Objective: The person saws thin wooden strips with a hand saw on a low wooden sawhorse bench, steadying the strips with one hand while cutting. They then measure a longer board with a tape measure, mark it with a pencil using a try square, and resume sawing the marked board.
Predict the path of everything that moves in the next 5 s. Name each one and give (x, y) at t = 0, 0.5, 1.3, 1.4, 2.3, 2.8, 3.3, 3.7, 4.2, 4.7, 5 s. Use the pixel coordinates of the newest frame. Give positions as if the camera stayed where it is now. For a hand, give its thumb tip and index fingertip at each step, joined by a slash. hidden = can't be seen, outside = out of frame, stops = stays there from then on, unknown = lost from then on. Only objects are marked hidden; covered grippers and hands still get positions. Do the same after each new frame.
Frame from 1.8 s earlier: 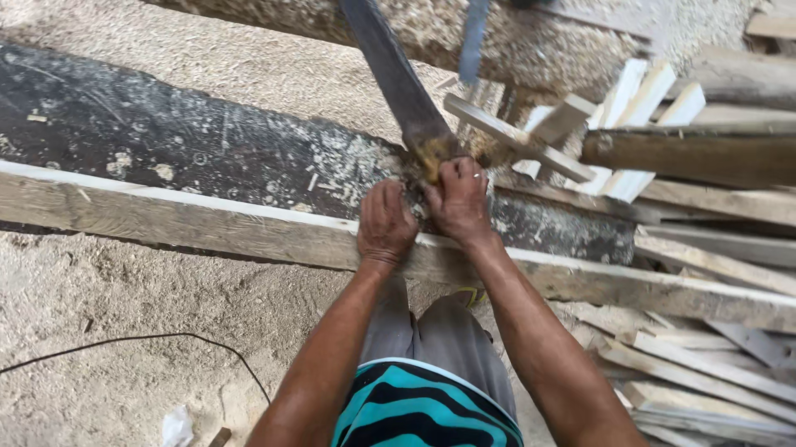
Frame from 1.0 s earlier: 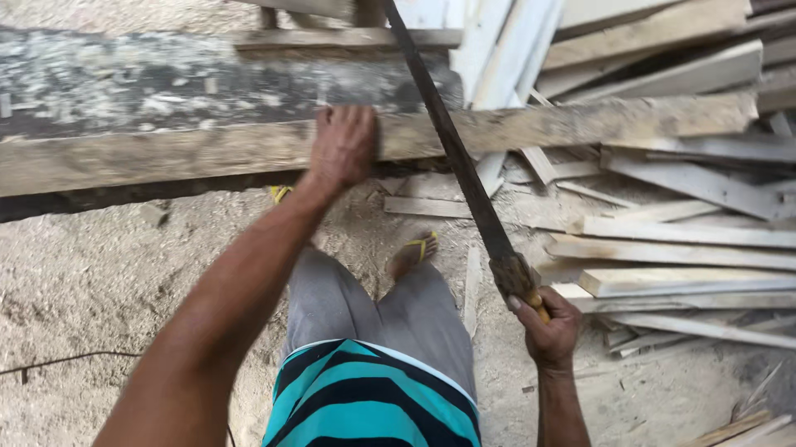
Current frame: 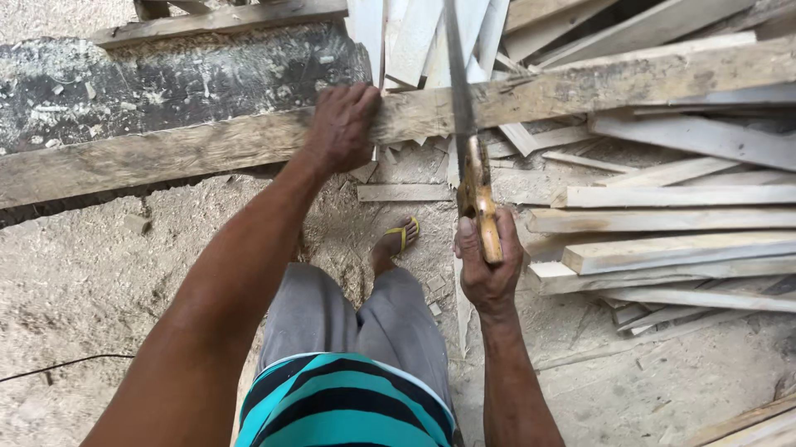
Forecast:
hand saw with wooden handle: (463, 112) (420, 101) (413, 90) (411, 89) (429, 187) (423, 161) (415, 133) (398, 62) (396, 54) (398, 69) (427, 238)
long weathered wooden board: (417, 114) (416, 104) (425, 98) stops
left hand: (362, 125)/(376, 102) (386, 95)/(343, 100) (401, 101)/(353, 112) (400, 102)/(352, 112) (403, 107)/(358, 118) (402, 107)/(357, 116) (399, 111)/(356, 114) (398, 108)/(353, 113) (394, 109)/(355, 119) (393, 111)/(358, 115) (392, 115)/(356, 116)
right hand: (467, 221)/(472, 223) (439, 202)/(456, 189) (433, 194)/(449, 164) (433, 193)/(447, 163) (448, 283)/(466, 245) (442, 267)/(458, 233) (432, 239)/(449, 207) (417, 184)/(431, 152) (412, 172)/(427, 139) (411, 174)/(426, 142) (438, 320)/(456, 279)

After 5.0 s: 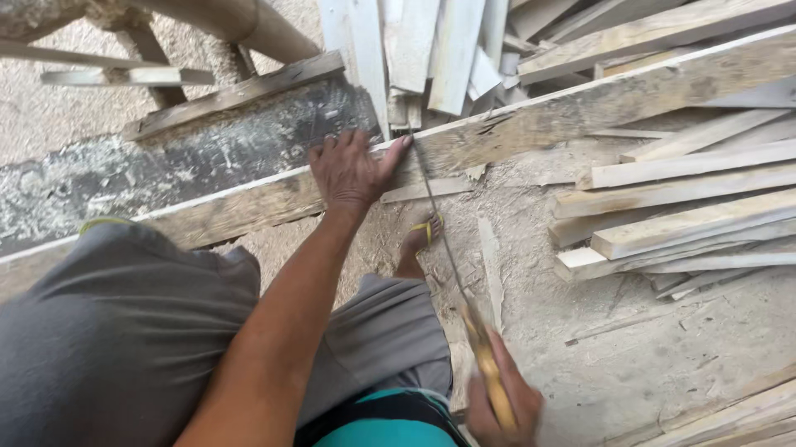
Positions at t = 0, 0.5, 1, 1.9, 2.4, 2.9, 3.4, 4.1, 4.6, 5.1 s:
hand saw with wooden handle: (453, 267) (445, 253) (434, 216) (394, 91) (394, 84) (395, 94) (402, 109) (417, 174) (418, 165) (400, 127)
right hand: (471, 345)/(484, 307) (466, 332)/(480, 296) (457, 310)/(469, 273) (419, 189)/(426, 161) (416, 179)/(420, 154) (418, 200)/(428, 166) (418, 206)/(434, 172) (431, 264)/(442, 233) (418, 235)/(429, 208) (418, 214)/(428, 182)

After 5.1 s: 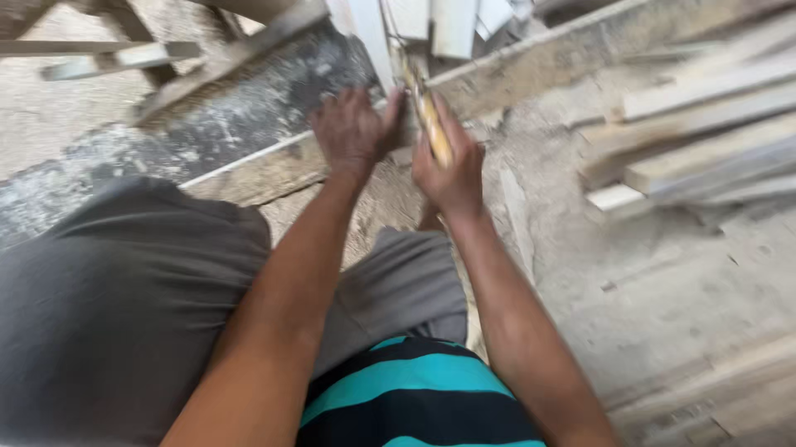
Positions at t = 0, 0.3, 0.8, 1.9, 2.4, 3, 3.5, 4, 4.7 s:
hand saw with wooden handle: (403, 62) (447, 190) (454, 205) (455, 197) (461, 216) (439, 151) (448, 189) (453, 211) (394, 26)
left hand: (403, 91)/(369, 93) (403, 90)/(373, 103) stops
right hand: (433, 159)/(441, 122) (479, 287)/(495, 250) (475, 280)/(488, 246) (472, 256)/(485, 222) (466, 256)/(478, 218) (463, 228)/(472, 196) (474, 268)/(485, 230) (472, 274)/(486, 241) (431, 148)/(433, 123)

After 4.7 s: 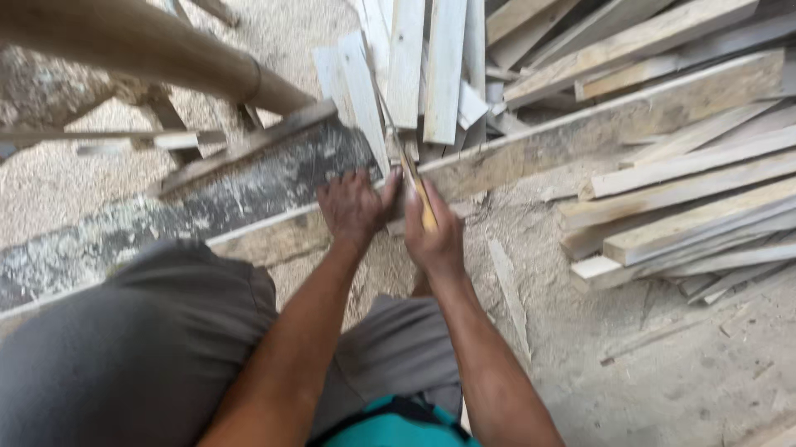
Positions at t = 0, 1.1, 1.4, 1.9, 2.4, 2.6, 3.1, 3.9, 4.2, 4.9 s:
hand saw with wooden handle: (391, 127) (393, 131) (454, 297) (455, 301) (453, 303) (408, 171) (416, 196) (425, 223) (392, 134) (407, 165)
right hand: (421, 223)/(423, 202) (419, 219)/(420, 204) (471, 348)/(477, 321) (476, 376)/(484, 341) (474, 368)/(478, 347) (431, 250)/(437, 221) (438, 262)/(445, 229) (446, 294)/(448, 281) (421, 216)/(421, 206) (423, 232)/(425, 221)

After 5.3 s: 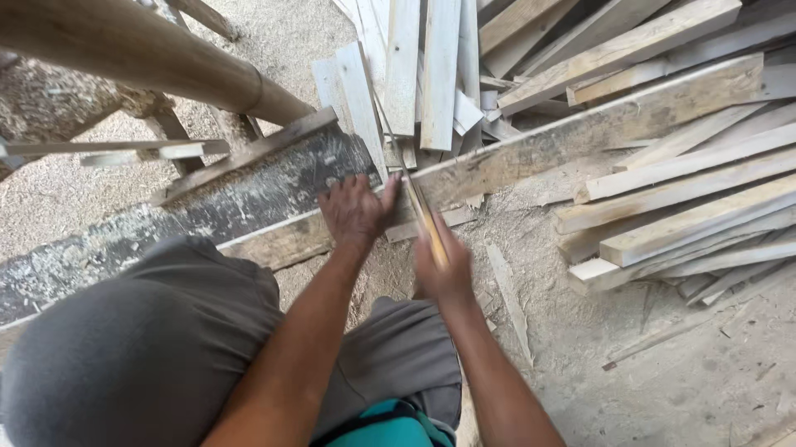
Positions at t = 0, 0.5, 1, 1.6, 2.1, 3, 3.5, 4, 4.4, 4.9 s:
hand saw with wooden handle: (400, 161) (413, 193) (426, 226) (404, 172) (415, 202) (447, 287) (448, 287) (443, 275) (407, 191) (386, 143)
right hand: (421, 227)/(428, 205) (435, 260)/(441, 235) (451, 301)/(446, 280) (426, 240)/(429, 224) (438, 267)/(447, 238) (469, 351)/(468, 327) (474, 366)/(475, 330) (460, 336)/(459, 316) (420, 239)/(421, 223) (407, 211)/(407, 206)

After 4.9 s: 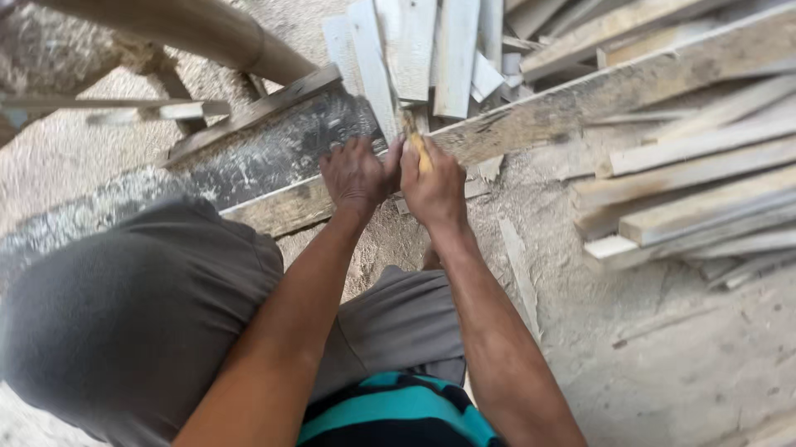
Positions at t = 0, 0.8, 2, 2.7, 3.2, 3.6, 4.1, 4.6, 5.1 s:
hand saw with wooden handle: (397, 102) (462, 275) (433, 185) (405, 111) (400, 101) (436, 195) (458, 263) (464, 283) (466, 289)
left hand: (399, 144)/(372, 150) (405, 146)/(377, 156) (403, 144)/(377, 160) (406, 144)/(378, 154) (405, 147)/(379, 163) stops
right hand: (416, 176)/(417, 171) (478, 327)/(484, 293) (450, 258)/(451, 236) (424, 183)/(423, 192) (427, 183)/(425, 187) (460, 275)/(465, 256) (476, 315)/(470, 300) (473, 324)/(481, 288) (473, 333)/(481, 300)

